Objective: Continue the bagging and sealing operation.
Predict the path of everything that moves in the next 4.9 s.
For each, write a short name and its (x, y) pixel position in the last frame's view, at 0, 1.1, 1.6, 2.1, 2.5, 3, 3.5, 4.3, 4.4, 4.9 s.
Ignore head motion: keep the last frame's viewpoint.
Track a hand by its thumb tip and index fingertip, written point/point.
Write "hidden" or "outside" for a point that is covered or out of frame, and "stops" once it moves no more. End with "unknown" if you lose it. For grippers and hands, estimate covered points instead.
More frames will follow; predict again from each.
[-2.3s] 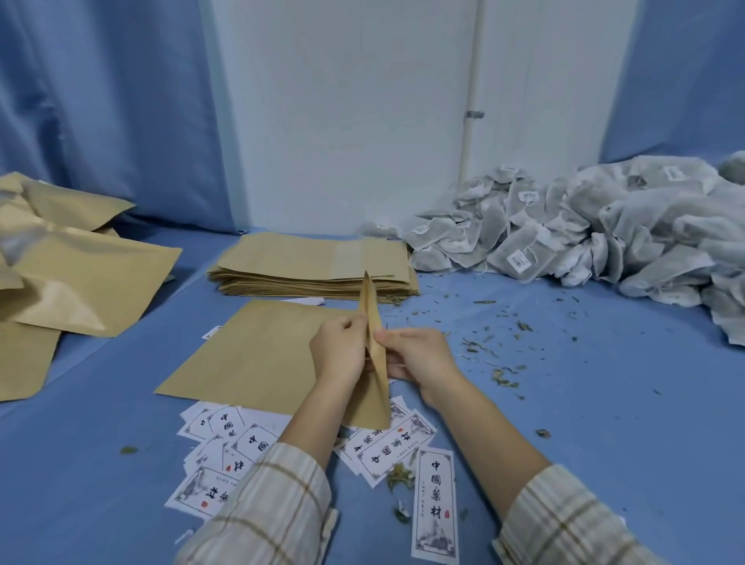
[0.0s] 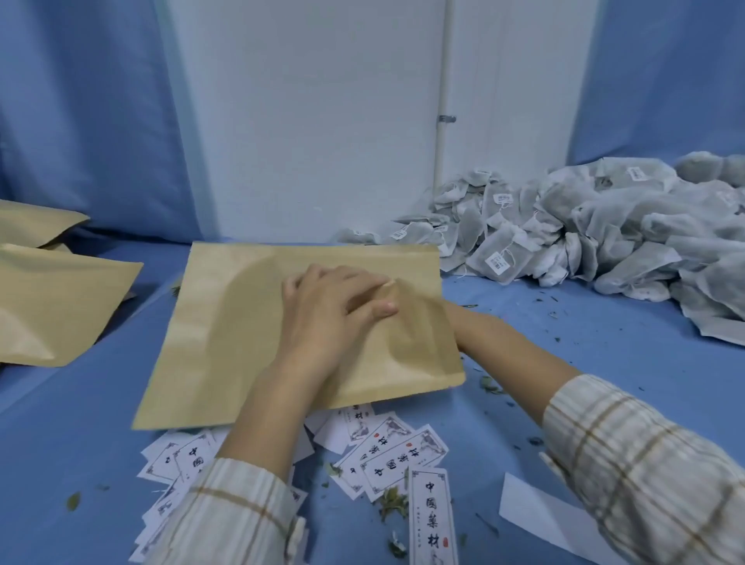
kraft paper zip pouch with window: (300, 332) (409, 307) (415, 303) (442, 310) (429, 315) (428, 310) (435, 313) (426, 313) (425, 311) (443, 311)
white herbal sachet: (549, 262) (567, 239) (525, 256) hidden hidden hidden hidden hidden hidden hidden
white herbal sachet: (573, 254) (573, 254) (573, 254) (573, 254) (573, 256) (536, 262) hidden hidden hidden hidden
left hand: (399, 299)/(397, 277) (477, 258)/(468, 244) (474, 252)/(466, 237) (511, 271)/(506, 256) (498, 269)/(490, 255) (492, 262)/(485, 249) (503, 271)/(498, 257) (490, 264)/(483, 252) (488, 262)/(480, 251) (513, 276)/(510, 262)
right hand: (410, 304)/(408, 301) (592, 254)/(590, 240) (520, 271)/(514, 262) (502, 273)/(494, 268) (565, 268)/(585, 253) (526, 265)/(525, 262) (540, 255)/(532, 261) (548, 257)/(547, 249) (545, 263)/(536, 255) (505, 288)/(505, 290)

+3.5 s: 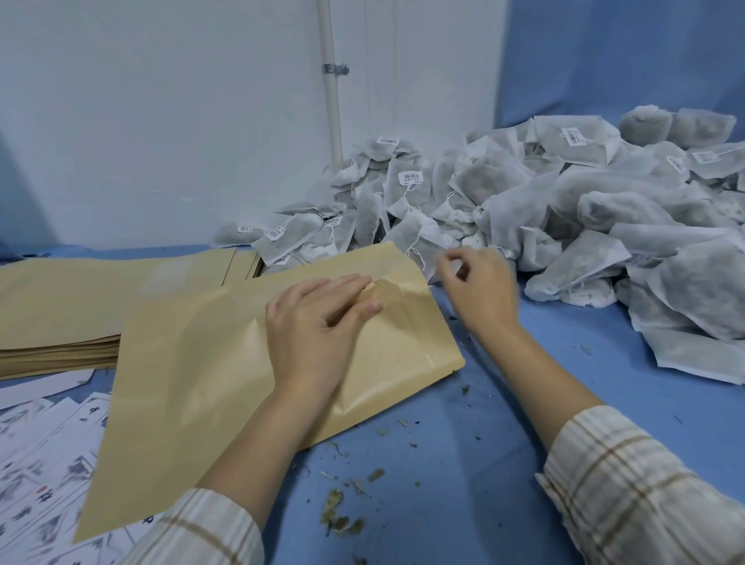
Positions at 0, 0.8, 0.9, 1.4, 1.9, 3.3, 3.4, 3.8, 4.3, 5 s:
kraft paper zip pouch with window: (268, 375) (252, 377) (251, 374) (278, 372) (271, 372) (267, 371) (264, 373) (261, 373) (247, 373) (309, 321)
plump white herbal sachet: (514, 217) (514, 217) (514, 217) (514, 217) (514, 217) (514, 217) (505, 221) (468, 238) (428, 286) hidden
left hand: (379, 295)/(372, 272) (358, 286)/(350, 266) (355, 282)/(344, 264) (391, 303)/(387, 280) (382, 300)/(375, 279) (380, 301)/(378, 279) (376, 298)/(372, 278) (375, 296)/(370, 278) (353, 281)/(347, 264) (437, 297)/(442, 269)
right hand: (444, 257)/(437, 264) (456, 260)/(451, 250) (453, 268)/(440, 258) (398, 309)/(394, 315) (463, 257)/(479, 234) (429, 278)/(429, 286) (459, 282)/(451, 252) (495, 223)/(518, 214) (427, 276)/(436, 279) (358, 308)/(396, 304)

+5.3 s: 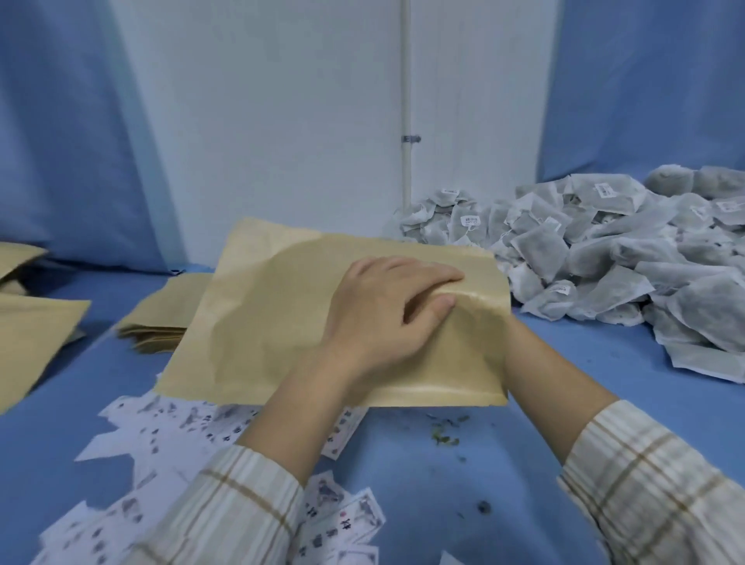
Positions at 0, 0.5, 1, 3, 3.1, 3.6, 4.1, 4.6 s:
kraft paper zip pouch with window: (338, 320) outside outside (118, 377) (120, 345) (65, 253) (188, 308) (248, 326)
left hand: (455, 288)/(463, 273) (105, 393)/(167, 358) (103, 403)/(142, 387) (153, 415)/(141, 321) (133, 381)/(128, 294) outside outside/(52, 112) (135, 159)/(134, 200)

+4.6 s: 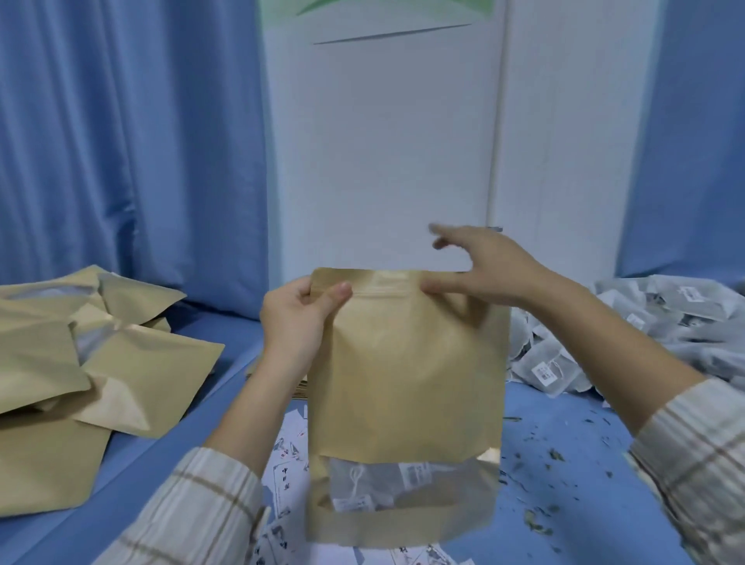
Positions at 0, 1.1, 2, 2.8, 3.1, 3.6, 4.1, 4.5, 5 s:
kraft paper zip pouch with window: (405, 402) (407, 399) (401, 397) (414, 388) (391, 388) (405, 392) (392, 390) (378, 409) (412, 490)
left hand: (350, 280)/(334, 300) (342, 280)/(342, 300) (352, 277)/(344, 300) (353, 274)/(354, 287) (328, 278)/(326, 284) (342, 286)/(338, 290) (343, 287)/(339, 289) (330, 288)/(318, 304) (453, 421)/(468, 434)
right hand: (419, 284)/(420, 224) (365, 297)/(391, 291) (417, 297)/(431, 292) (446, 295)/(497, 286) (470, 299)/(513, 297) (439, 296)/(465, 296) (442, 305)/(490, 297) (463, 310)/(491, 312) (476, 347)/(435, 385)

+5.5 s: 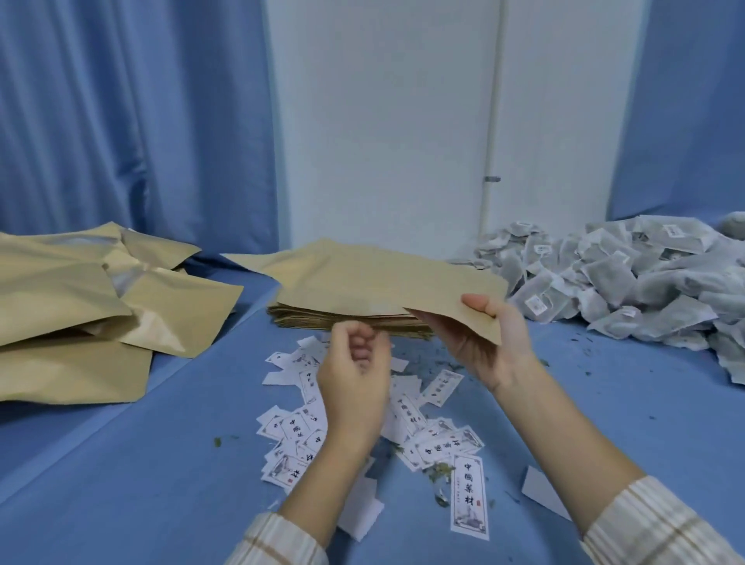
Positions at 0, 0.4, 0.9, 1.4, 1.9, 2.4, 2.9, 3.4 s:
kraft paper zip pouch with window: (372, 282) (216, 195) (96, 217) (96, 217) (96, 217) (96, 217) (96, 217) hidden
kraft paper zip pouch with window: (343, 305) (343, 305) (343, 305) (345, 282) (278, 231) (346, 297) (386, 341) (387, 350)
left hand: (374, 327)/(371, 329) (229, 240)/(253, 234) (242, 277)/(253, 272) (283, 299)/(288, 310) (258, 261)/(267, 245) (402, 312)/(394, 301) (448, 320)/(440, 338) (427, 336)/(434, 359)
right hand: (458, 300)/(439, 285) (256, 212)/(231, 213) (219, 258)/(216, 262) (308, 312)/(303, 296) (285, 301)/(268, 274) (402, 307)/(398, 316) (433, 346)/(435, 348) (435, 351)/(438, 359)

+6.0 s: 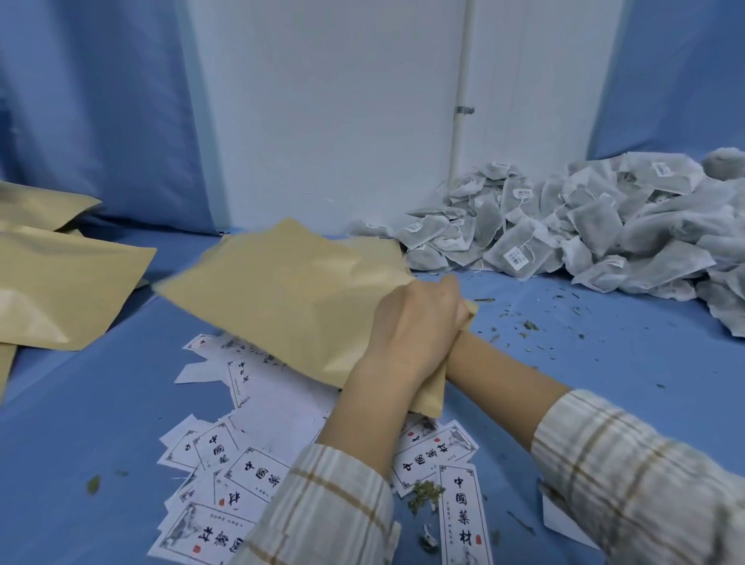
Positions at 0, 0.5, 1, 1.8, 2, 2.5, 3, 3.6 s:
kraft paper zip pouch with window: hidden hidden (329, 336) (413, 277) (402, 268) (393, 278) (371, 283) (368, 294)
white herbal sachet with barcode tag: (520, 250) (520, 250) (520, 250) (520, 250) (523, 247) (522, 244) (473, 265) (472, 271)

